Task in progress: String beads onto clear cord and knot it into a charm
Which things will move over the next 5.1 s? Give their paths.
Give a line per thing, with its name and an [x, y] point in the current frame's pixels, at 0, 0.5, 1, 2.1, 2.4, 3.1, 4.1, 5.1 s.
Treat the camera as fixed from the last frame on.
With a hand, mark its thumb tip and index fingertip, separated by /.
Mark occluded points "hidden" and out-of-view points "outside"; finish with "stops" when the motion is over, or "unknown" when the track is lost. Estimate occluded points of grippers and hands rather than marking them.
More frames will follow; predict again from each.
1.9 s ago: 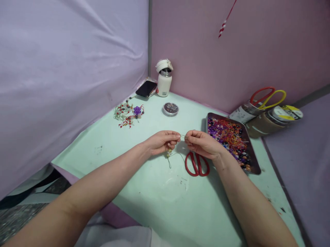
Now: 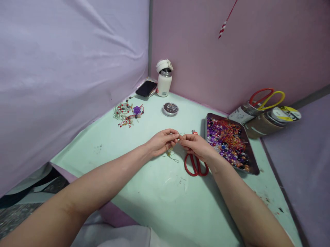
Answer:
right hand: [177, 141]/[184, 144] [181, 135]/[182, 137] [184, 133]/[183, 135] [187, 132]/[185, 128] [184, 137]/[178, 135] [184, 136]/[178, 134] [178, 134]/[179, 136] [180, 134]/[182, 131]

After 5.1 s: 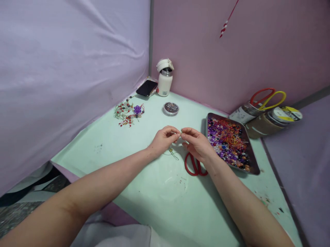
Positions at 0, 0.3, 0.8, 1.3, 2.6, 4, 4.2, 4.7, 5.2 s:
left hand: [181, 134]/[180, 135] [181, 135]/[180, 135] [180, 134]/[180, 134] [180, 134]/[180, 135] [178, 130]/[176, 135] [175, 127]/[172, 131] [175, 126]/[171, 131] [182, 134]/[174, 132] [181, 139]/[177, 134]
right hand: [181, 134]/[183, 131] [181, 134]/[183, 131] [181, 134]/[184, 132] [181, 134]/[183, 134] [178, 136]/[181, 139] [182, 133]/[186, 135] [182, 132]/[185, 135] [182, 133]/[185, 135] [182, 132]/[183, 136]

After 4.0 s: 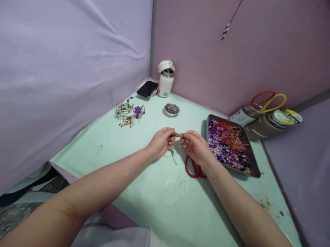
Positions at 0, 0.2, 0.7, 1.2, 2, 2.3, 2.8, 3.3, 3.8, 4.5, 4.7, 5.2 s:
left hand: [176, 128]/[173, 132] [176, 128]/[172, 133] [183, 136]/[175, 134] [182, 140]/[178, 135] [183, 139]/[180, 138] [184, 139]/[181, 136] [184, 139]/[181, 135] [184, 140]/[181, 135] [183, 139]/[181, 135] [182, 135]/[179, 134] stops
right hand: [183, 134]/[187, 136] [183, 134]/[186, 137] [183, 135]/[186, 137] [183, 133]/[183, 138] [184, 137]/[182, 138] [184, 136]/[181, 136] [184, 136]/[182, 137] [185, 136]/[183, 137] [184, 136]/[183, 138] [183, 137]/[181, 138] [183, 137]/[180, 139] [187, 133]/[185, 134]

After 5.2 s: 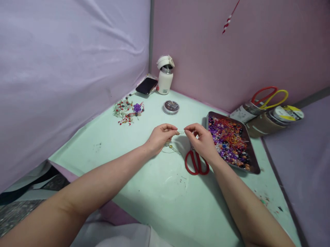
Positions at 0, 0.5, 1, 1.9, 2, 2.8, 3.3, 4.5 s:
right hand: [187, 130]/[185, 131] [181, 134]/[180, 134] [182, 135]/[179, 135] [181, 134]/[181, 135] [180, 134]/[181, 136] [181, 132]/[182, 134] [182, 131]/[183, 134] [180, 134]/[181, 133]

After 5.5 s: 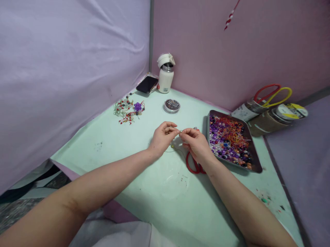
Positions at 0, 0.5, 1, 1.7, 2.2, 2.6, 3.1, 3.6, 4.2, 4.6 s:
left hand: [181, 130]/[176, 127] [181, 131]/[177, 127] [180, 131]/[177, 127] [182, 129]/[181, 131] [178, 127]/[177, 129] [178, 127]/[176, 129] [181, 131]/[176, 126] [180, 131]/[174, 126] [178, 137]/[178, 130] [179, 134]/[174, 127]

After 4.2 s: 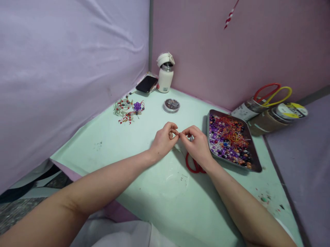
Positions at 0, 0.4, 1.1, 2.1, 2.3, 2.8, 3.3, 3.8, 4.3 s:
left hand: [177, 136]/[177, 130] [179, 133]/[174, 127] [180, 132]/[176, 127] [180, 130]/[173, 126] [180, 130]/[174, 126] [180, 129]/[173, 126] [182, 132]/[176, 128] [180, 130]/[174, 125] [180, 130]/[174, 125]
right hand: [182, 133]/[183, 138] [183, 132]/[182, 136] [183, 133]/[182, 135] [182, 132]/[181, 135] [179, 132]/[179, 136] [179, 133]/[181, 133] [184, 127]/[182, 131] [179, 132]/[180, 132] [179, 131]/[181, 128]

